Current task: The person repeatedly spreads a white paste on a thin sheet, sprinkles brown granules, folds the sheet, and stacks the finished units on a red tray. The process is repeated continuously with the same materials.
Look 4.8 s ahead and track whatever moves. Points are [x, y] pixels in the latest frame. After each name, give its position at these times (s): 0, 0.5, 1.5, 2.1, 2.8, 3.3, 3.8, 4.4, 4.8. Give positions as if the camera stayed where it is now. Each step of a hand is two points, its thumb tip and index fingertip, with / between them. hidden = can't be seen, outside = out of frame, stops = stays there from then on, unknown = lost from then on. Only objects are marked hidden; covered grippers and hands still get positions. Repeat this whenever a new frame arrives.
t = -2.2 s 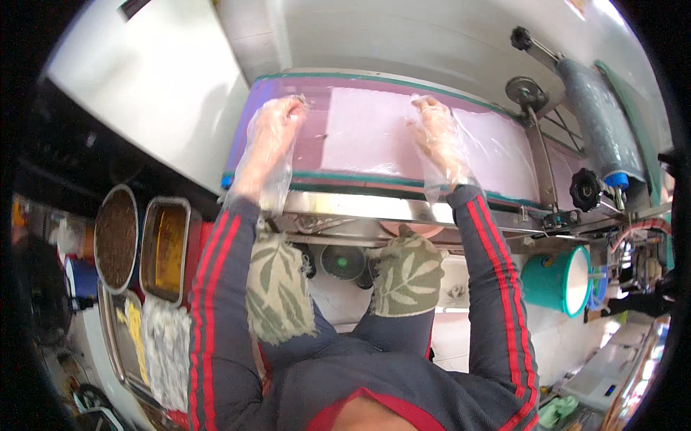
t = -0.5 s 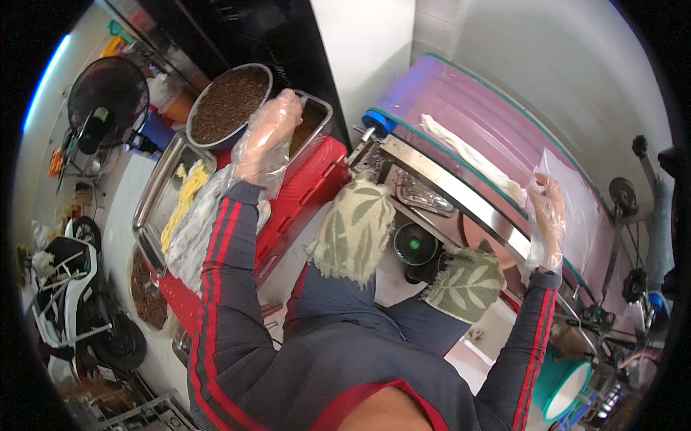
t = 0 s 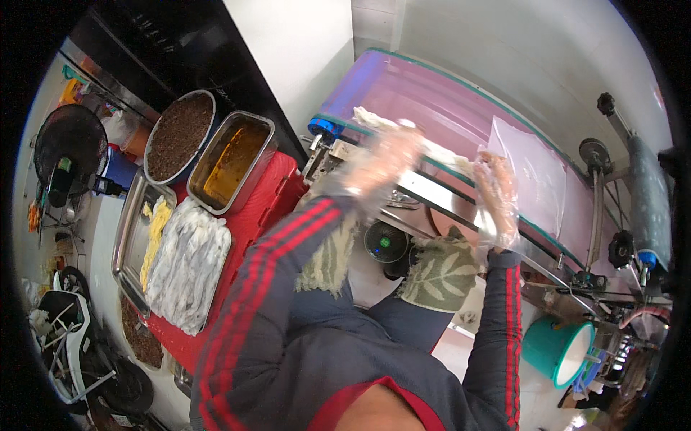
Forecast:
white rice sheet: [430, 149] [414, 147] [115, 332] hidden hidden hidden hidden hidden hidden
white rice sheet: [531, 175] [531, 175] [531, 175] [531, 175] [471, 151] [470, 158] [444, 156] [431, 146] [443, 155]
left hand: [416, 149]/[418, 142] [385, 138]/[379, 130] [101, 350]/[98, 340] [89, 238]/[90, 229] [444, 121]/[443, 114] [425, 118]/[423, 114] [393, 141]/[389, 133] [241, 133]/[237, 141] [427, 158]/[431, 147]
right hand: [480, 168]/[484, 155] [446, 173]/[448, 160] [407, 152]/[401, 133] [505, 160]/[511, 146] [506, 154]/[510, 151] [511, 177]/[515, 171] [486, 184]/[486, 177] [492, 165]/[494, 155] [487, 172]/[490, 158]

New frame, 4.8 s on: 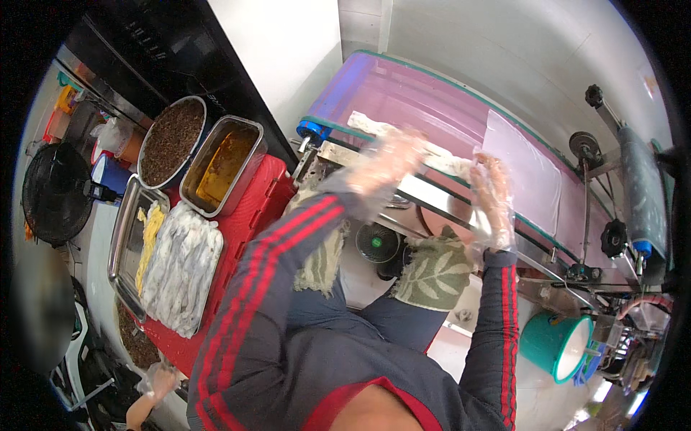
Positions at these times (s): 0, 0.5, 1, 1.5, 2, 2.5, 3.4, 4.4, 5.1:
white rice sheet: [432, 154] [419, 144] [210, 202] [156, 371] hidden hidden hidden hidden hidden
white rice sheet: [525, 170] [525, 170] [525, 170] [525, 170] [525, 170] [464, 150] [458, 166] [429, 148] [444, 151]
left hand: [416, 157]/[420, 146] [392, 145]/[382, 136] [144, 253]/[141, 217] [159, 382]/[153, 383] [252, 143]/[248, 130] [451, 117]/[440, 103] [426, 149]/[419, 135] [239, 135]/[230, 140] [437, 147]/[437, 130]
right hand: [476, 169]/[479, 155] [459, 163]/[458, 147] [443, 146]/[445, 126] [434, 144]/[430, 125] [467, 181]/[471, 164] [513, 147]/[521, 139] [494, 174]/[499, 163] [491, 174]/[496, 158] [457, 162]/[459, 149]

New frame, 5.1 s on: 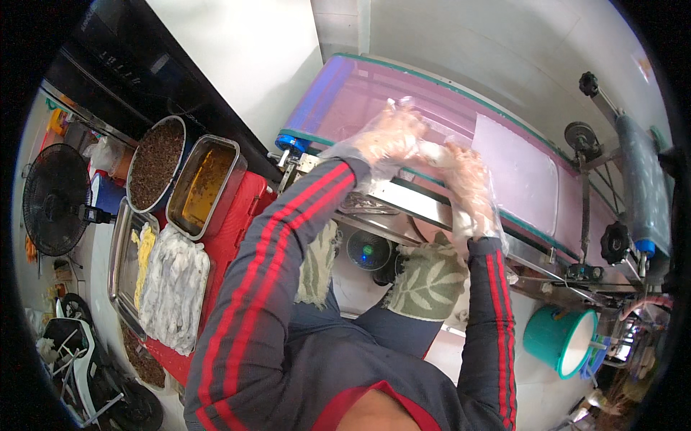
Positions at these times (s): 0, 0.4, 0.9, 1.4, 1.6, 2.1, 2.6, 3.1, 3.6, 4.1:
white rice sheet: [432, 153] [404, 144] [111, 326] hidden hidden hidden hidden hidden hidden hidden
white rice sheet: [516, 172] [516, 172] [516, 172] [516, 172] [516, 172] [463, 150] [469, 159] [451, 177] [403, 148] [403, 148]
left hand: [424, 150]/[424, 132] [392, 148]/[389, 145] [92, 338]/[86, 328] [144, 361]/[145, 361] [96, 255]/[99, 249] [425, 99]/[418, 97] [453, 126]/[444, 122] [418, 173]/[413, 157] [288, 120]/[282, 119] [227, 135]/[228, 139]
right hand: [447, 164]/[448, 150] [446, 164]/[447, 143] [421, 153]/[417, 127] [434, 173]/[431, 152] [451, 183]/[456, 165] [504, 148]/[513, 134] [503, 141]/[505, 142] [487, 194]/[492, 185] [479, 174]/[482, 176] [483, 182]/[487, 171]

